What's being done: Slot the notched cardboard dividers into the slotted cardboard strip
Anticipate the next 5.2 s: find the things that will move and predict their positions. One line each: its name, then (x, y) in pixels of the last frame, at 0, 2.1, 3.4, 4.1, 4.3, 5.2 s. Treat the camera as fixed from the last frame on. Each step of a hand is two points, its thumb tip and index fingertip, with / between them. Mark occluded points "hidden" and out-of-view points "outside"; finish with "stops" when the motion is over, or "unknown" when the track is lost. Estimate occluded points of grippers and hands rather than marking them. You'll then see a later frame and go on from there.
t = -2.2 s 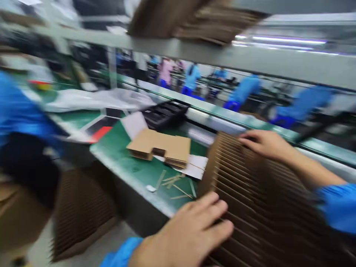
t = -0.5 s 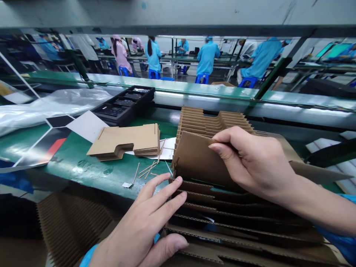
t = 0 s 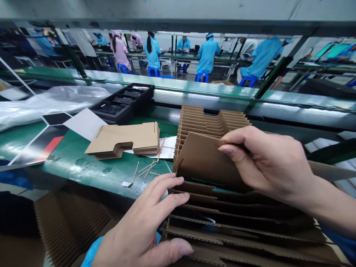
notched cardboard divider: (248, 165) (230, 173) hidden hidden hidden hidden
notched cardboard divider: hidden hidden (248, 154) (251, 169) (242, 169) (217, 172)
left hand: (186, 247)/(188, 197) (175, 186)/(182, 170) outside/(210, 216) (165, 170)/(166, 144) (172, 164)/(178, 150) unknown
right hand: (223, 150)/(223, 151) (283, 192)/(267, 184) (239, 139)/(237, 140) (214, 157)/(218, 162) (203, 160)/(206, 163) (266, 172)/(262, 173)

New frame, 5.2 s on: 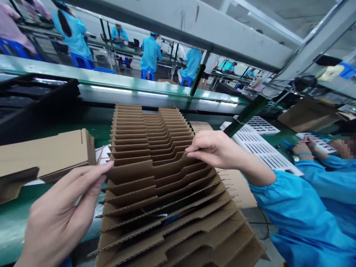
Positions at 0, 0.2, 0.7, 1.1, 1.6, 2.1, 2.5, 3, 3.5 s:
notched cardboard divider: hidden hidden (160, 156) (163, 151) (166, 148) (166, 148) (157, 159) (166, 154) (163, 149)
right hand: (189, 155)/(188, 156) (187, 164)/(185, 161) (153, 155)/(156, 155) (143, 150)/(149, 152) (142, 138)/(144, 141) (139, 142)/(141, 148) (145, 151)/(148, 154) (147, 150)/(154, 154) (146, 141)/(153, 146)

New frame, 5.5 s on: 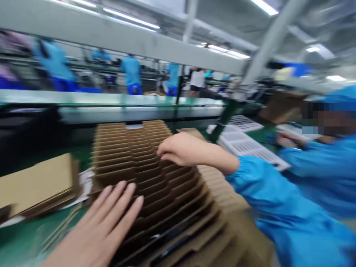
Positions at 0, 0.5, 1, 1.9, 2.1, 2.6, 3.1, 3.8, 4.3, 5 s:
notched cardboard divider: hidden (148, 163) (147, 150) (149, 156) (149, 158) (140, 159) (147, 154) hidden hidden hidden
notched cardboard divider: hidden hidden hidden hidden hidden hidden hidden (145, 157) (142, 148) (143, 150)
left hand: (135, 257)/(142, 202) (142, 261)/(142, 195) (144, 262)/(140, 194) (143, 259)/(142, 195) (143, 262)/(143, 195) (117, 228)/(110, 171) (122, 207)/(112, 173) (147, 230)/(140, 183) stops
right hand: (161, 157)/(158, 158) (129, 168)/(132, 163) (125, 143)/(128, 145) (125, 151)/(127, 153) (124, 157)/(126, 157) (150, 159)/(140, 150) (178, 163)/(164, 147) (134, 161)/(139, 161) (122, 147)/(131, 150) (122, 149)/(131, 153)

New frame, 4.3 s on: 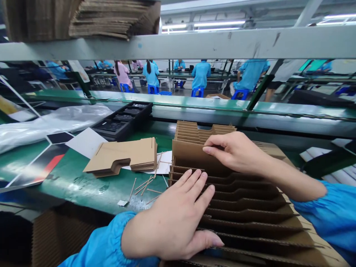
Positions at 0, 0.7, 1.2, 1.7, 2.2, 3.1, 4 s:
notched cardboard divider: (222, 156) (227, 160) (216, 160) (205, 165) (209, 167) (211, 163) hidden
left hand: (223, 250)/(214, 189) (220, 247)/(213, 190) (220, 243)/(213, 189) (211, 242)/(225, 195) (209, 247)/(226, 196) (202, 201)/(202, 171) (209, 205)/(206, 177)
right hand: (205, 149)/(208, 155) (208, 153)/(211, 158) (199, 153)/(201, 155) (242, 161)/(242, 162) (253, 167)/(244, 160) (238, 161)/(237, 162) (247, 150)/(246, 152)

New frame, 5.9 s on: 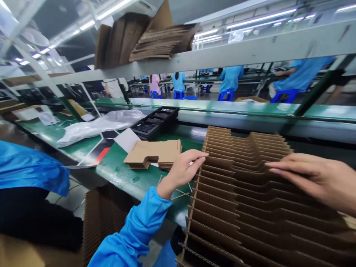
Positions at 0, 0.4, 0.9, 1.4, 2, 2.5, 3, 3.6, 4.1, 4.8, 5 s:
notched cardboard divider: (248, 165) (243, 175) hidden hidden hidden hidden hidden hidden hidden hidden hidden
notched cardboard divider: hidden hidden (246, 165) (251, 161) (255, 158) (247, 169) hidden hidden hidden hidden hidden
notched cardboard divider: hidden hidden hidden hidden hidden hidden hidden (246, 163) (254, 154) (254, 153) (246, 162)
left hand: (201, 158)/(207, 155) (204, 166)/(205, 165) (233, 204)/(224, 175) (237, 210)/(225, 175) (235, 209)/(225, 175) (232, 206)/(224, 172) (235, 197)/(222, 167) stops
right hand: (276, 172)/(266, 170) (300, 181)/(305, 195) (231, 161)/(231, 159) (225, 153)/(227, 156) (225, 146)/(226, 149) (225, 164)/(225, 165) (245, 143)/(241, 144) (225, 156)/(224, 156) (228, 142)/(226, 143) (229, 142)/(227, 144) (226, 156)/(223, 156)

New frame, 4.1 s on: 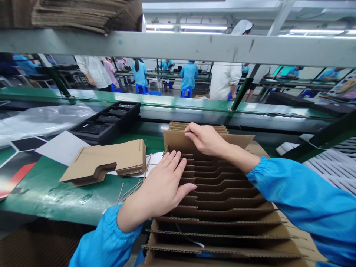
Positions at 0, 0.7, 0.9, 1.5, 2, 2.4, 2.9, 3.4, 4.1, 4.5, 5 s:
notched cardboard divider: (208, 143) (207, 143) (203, 151) (203, 152) hidden hidden hidden hidden hidden hidden hidden
notched cardboard divider: hidden hidden hidden hidden (202, 146) (204, 143) (209, 135) (207, 138) (198, 145) (203, 148) hidden
left hand: (195, 185)/(185, 160) (195, 185)/(185, 160) (195, 185)/(185, 160) (197, 177)/(185, 152) (198, 174)/(187, 152) (199, 174)/(189, 154) unknown
right hand: (188, 135)/(186, 136) (188, 135)/(187, 137) (187, 148)/(185, 148) (219, 157)/(214, 154) (189, 145)/(186, 143) (187, 140)/(188, 143) (189, 128)/(190, 131) (190, 132)/(189, 134) (210, 134)/(205, 134) (229, 153)/(222, 145) (189, 139)/(186, 138)

